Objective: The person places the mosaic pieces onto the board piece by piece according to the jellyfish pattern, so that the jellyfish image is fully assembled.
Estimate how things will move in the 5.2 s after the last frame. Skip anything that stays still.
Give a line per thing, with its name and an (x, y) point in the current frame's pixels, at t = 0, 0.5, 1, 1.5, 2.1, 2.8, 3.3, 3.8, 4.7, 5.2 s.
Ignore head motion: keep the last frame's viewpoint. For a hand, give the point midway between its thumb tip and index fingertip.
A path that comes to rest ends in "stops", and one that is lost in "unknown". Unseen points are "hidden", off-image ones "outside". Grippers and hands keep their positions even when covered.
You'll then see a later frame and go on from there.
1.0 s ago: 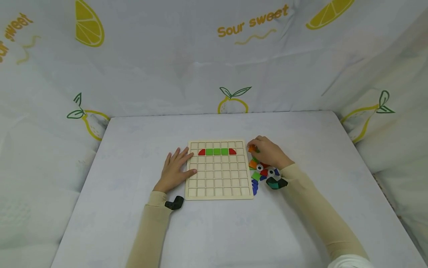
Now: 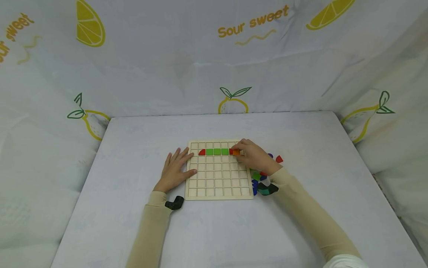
right hand: (238, 154) (236, 157) (236, 159) (236, 159) (236, 160) (259, 146) (267, 145) (275, 149) (284, 162) (281, 154)

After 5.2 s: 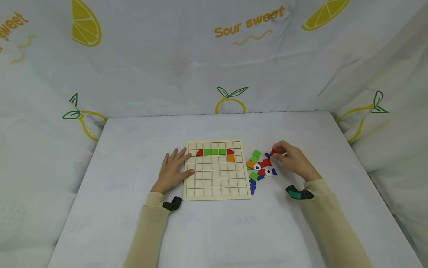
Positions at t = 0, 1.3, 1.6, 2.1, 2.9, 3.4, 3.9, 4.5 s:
red quarter-circle tile: (274, 152) (234, 163) (231, 166) stops
orange square tile: (250, 165) (250, 165) (250, 165) (250, 165) (250, 165) (250, 165) (250, 163) (243, 156)
right hand: (278, 153) (240, 162) (238, 164) (237, 165) (241, 156) (255, 155) (254, 164) (246, 158)

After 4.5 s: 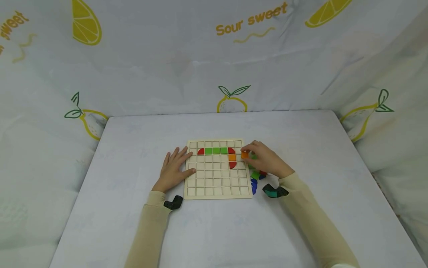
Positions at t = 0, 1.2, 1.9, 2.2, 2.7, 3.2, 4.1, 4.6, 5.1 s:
orange square tile: (245, 155) (202, 152) (200, 158) stops
right hand: (247, 157) (205, 154) (203, 158) (203, 159) (203, 160) (205, 155) (239, 145) (255, 145) (264, 149)

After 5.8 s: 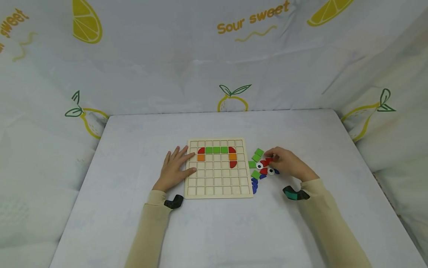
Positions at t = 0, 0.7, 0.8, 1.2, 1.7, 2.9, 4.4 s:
red quarter-circle tile: (269, 160) (267, 156) (264, 155) (246, 154) (222, 152) (200, 164) (201, 165)
right hand: (272, 161) (269, 158) (266, 157) (247, 154) (224, 154) (201, 166) (210, 157)

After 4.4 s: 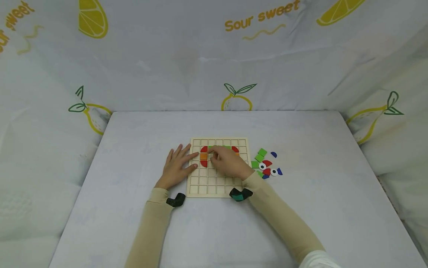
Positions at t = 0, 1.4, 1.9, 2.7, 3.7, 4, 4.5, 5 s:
green square tile: (262, 153) (262, 153) (262, 153) (262, 153) (264, 152) (264, 150) (255, 148) (242, 150)
right hand: (213, 156) (263, 143) (266, 145) (276, 147) (270, 153) (269, 152) (259, 149) (246, 152)

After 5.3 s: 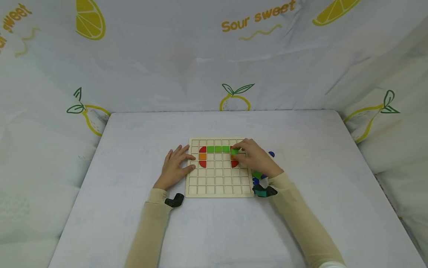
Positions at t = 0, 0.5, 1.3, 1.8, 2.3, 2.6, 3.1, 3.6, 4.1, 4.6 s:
green square tile: (234, 151) (227, 159) (227, 163) stops
right hand: (237, 154) (230, 161) (230, 165) (229, 165) (229, 165) (229, 166) (240, 160) (262, 156) stops

